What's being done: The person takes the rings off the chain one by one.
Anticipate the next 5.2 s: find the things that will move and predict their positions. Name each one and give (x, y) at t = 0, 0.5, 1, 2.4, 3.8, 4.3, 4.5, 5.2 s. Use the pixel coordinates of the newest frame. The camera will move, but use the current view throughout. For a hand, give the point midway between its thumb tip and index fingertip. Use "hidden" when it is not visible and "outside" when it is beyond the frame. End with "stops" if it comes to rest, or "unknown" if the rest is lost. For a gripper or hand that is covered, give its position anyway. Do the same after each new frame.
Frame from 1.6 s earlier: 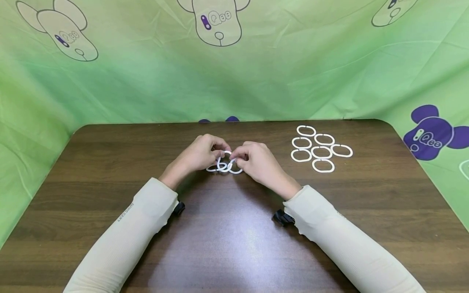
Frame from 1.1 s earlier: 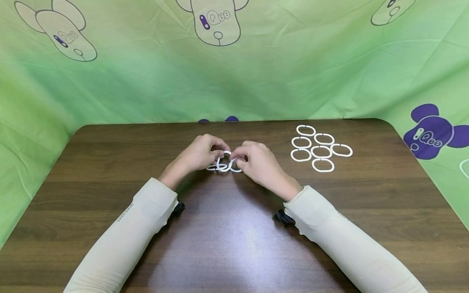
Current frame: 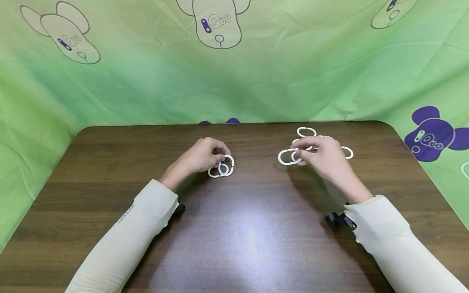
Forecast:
white plastic C-ring: (289, 156) (322, 155) (341, 162) (346, 165) stops
right hand: (307, 150) (339, 148) (357, 154) (365, 157) (266, 159) (252, 163) stops

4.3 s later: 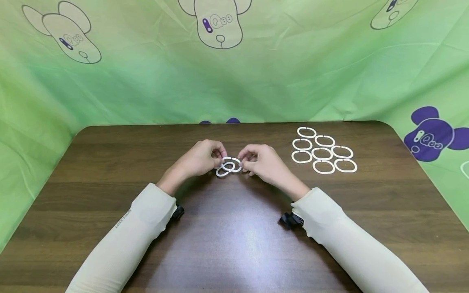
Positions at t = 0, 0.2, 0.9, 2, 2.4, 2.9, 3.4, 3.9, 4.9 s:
left hand: (234, 162) (236, 162) (235, 161) (234, 171) (233, 167) (230, 165) (234, 161) (235, 159) (239, 158)

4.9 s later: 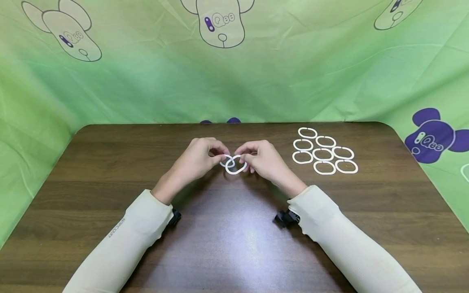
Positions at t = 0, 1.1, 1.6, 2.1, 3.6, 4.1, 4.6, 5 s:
white plastic C-ring: (236, 164) (248, 164) (281, 152) (325, 142) (347, 140) stops
white plastic C-ring: (226, 160) (224, 160) (227, 164) (226, 165) (226, 166) (228, 167) (237, 169) (263, 166)
left hand: (240, 158) (235, 155) (235, 158) (234, 159) (235, 160) (236, 161) (244, 164) (271, 162)
right hand: (251, 156) (263, 157) (299, 146) (339, 137) (365, 135) (368, 137) (360, 135) (350, 137)

